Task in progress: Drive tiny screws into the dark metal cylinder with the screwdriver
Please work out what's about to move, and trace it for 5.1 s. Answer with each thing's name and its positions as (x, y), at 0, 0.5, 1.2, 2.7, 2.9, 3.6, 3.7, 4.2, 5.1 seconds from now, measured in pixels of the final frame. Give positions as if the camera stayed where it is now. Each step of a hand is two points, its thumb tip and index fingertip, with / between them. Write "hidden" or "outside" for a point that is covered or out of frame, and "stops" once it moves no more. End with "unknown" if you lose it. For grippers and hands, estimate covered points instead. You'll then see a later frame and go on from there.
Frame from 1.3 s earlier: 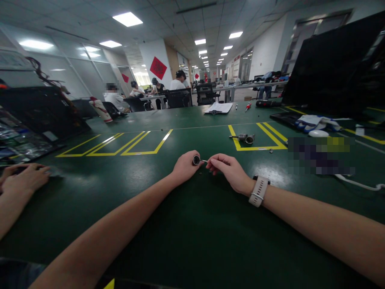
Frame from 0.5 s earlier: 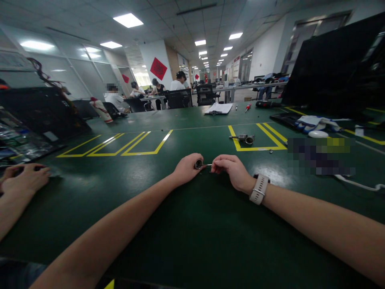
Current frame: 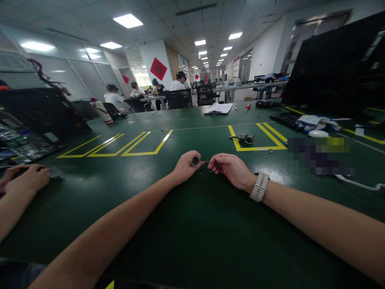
dark metal cylinder: (195, 161) (195, 161) (196, 162) (196, 163) (196, 162) (189, 153) (187, 151) (166, 141) (212, 181)
purple-handled screwdriver: (213, 163) (213, 163) (213, 163) (216, 163) (217, 163) (215, 160) (212, 162) (192, 199) (251, 183)
left hand: (203, 162)/(198, 163) (202, 161)/(198, 163) (202, 162)/(199, 164) (201, 162)/(198, 165) (200, 161)/(198, 164) (196, 154)/(191, 154) (193, 151)/(190, 151) (173, 135)/(173, 140) (213, 179)/(217, 174)
right hand: (215, 159)/(212, 163) (215, 160)/(212, 164) (215, 160)/(212, 163) (219, 159)/(216, 163) (221, 158)/(220, 164) (211, 163)/(210, 160) (207, 166)/(207, 161) (197, 211)/(188, 208) (243, 167)/(250, 184)

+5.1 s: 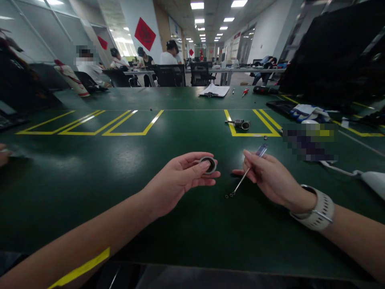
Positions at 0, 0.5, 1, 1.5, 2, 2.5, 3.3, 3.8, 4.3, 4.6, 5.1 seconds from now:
dark metal cylinder: (208, 165) (212, 170) (211, 175) (213, 182) (210, 185) (209, 178) (213, 175) (217, 182) (214, 187) stops
purple-handled screwdriver: (250, 169) (249, 170) (273, 200) (250, 214) (246, 227) (257, 172) (270, 199) (258, 212) (253, 220) (251, 224) (250, 227)
tiny screw: (234, 192) (234, 193) (227, 180) (214, 182) hidden hidden hidden hidden hidden hidden hidden
tiny screw: (232, 195) (232, 195) (232, 195) (232, 195) (232, 195) (232, 195) (229, 184) (218, 182) hidden hidden hidden
left hand: (210, 163)/(214, 158) (212, 177)/(217, 163) (216, 182)/(216, 165) (217, 188)/(219, 173) (215, 186)/(218, 177) (214, 185)/(211, 168) (215, 177)/(215, 167) (220, 185)/(222, 173) (218, 187)/(223, 178) stops
right hand: (242, 152)/(248, 170) (240, 160)/(246, 175) (256, 201)/(255, 210) (233, 219)/(236, 218) (227, 227)/(232, 227) (247, 162)/(251, 178) (254, 197)/(255, 209) (243, 213)/(241, 215) (235, 219)/(237, 221) (234, 222)/(236, 224) (231, 223)/(235, 226)

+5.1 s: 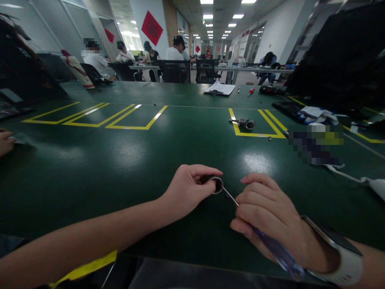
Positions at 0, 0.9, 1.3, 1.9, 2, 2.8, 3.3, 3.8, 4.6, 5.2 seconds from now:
dark metal cylinder: (215, 185) (214, 165) (216, 171) (220, 180) (220, 181) (216, 182) (211, 176) (215, 177) (189, 134) (195, 144)
purple-handled screwdriver: (253, 226) (255, 179) (280, 203) (259, 212) (257, 212) (251, 216) (258, 216) (251, 208) (211, 135) (214, 149)
tiny screw: (227, 196) (229, 195) (229, 180) hidden hidden hidden hidden hidden hidden hidden
left hand: (219, 185)/(225, 176) (217, 170)/(210, 159) (220, 177)/(217, 162) (223, 185)/(225, 170) (222, 184)/(226, 172) (218, 180)/(225, 175) (216, 173)/(221, 168) (217, 184)/(223, 166) (197, 140)/(192, 133) (197, 144)/(197, 144)
right hand: (233, 221)/(237, 224) (241, 174)/(246, 191) (260, 203)/(259, 211) (241, 211)/(240, 213) (239, 212)/(239, 214) (234, 214)/(235, 216) (240, 216)/(238, 216) (236, 209)/(234, 209) (218, 130)/(211, 134) (209, 149)/(204, 151)

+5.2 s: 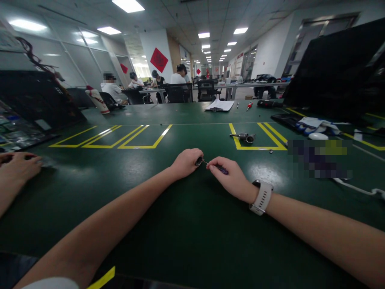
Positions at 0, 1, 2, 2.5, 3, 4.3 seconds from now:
right hand: (211, 167)/(207, 169) (217, 160)/(212, 163) (216, 160)/(211, 162) (216, 161)/(211, 166) (216, 161)/(211, 166) (216, 158)/(212, 161)

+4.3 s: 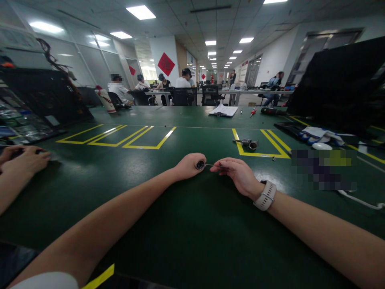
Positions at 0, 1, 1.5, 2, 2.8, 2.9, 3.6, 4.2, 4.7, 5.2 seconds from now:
dark metal cylinder: (200, 165) (200, 163) (200, 163) (200, 162) (199, 161) (199, 161) (199, 161) (201, 154) (196, 154) (201, 161)
left hand: (204, 167)/(203, 167) (204, 165)/(203, 165) (204, 165)/(203, 165) (203, 164)/(202, 164) (204, 163)/(202, 164) (203, 162)/(201, 163) (206, 165)/(201, 164) (201, 161)/(205, 154) (203, 159)/(199, 155) (204, 162)/(202, 162)
right hand: (220, 162)/(216, 165) (220, 164)/(215, 167) (221, 162)/(217, 164) (218, 165)/(212, 167) (224, 161)/(220, 164) (225, 162)/(221, 165) (224, 164)/(221, 168) (227, 162)/(224, 166) (223, 161)/(220, 165) (222, 162)/(218, 165)

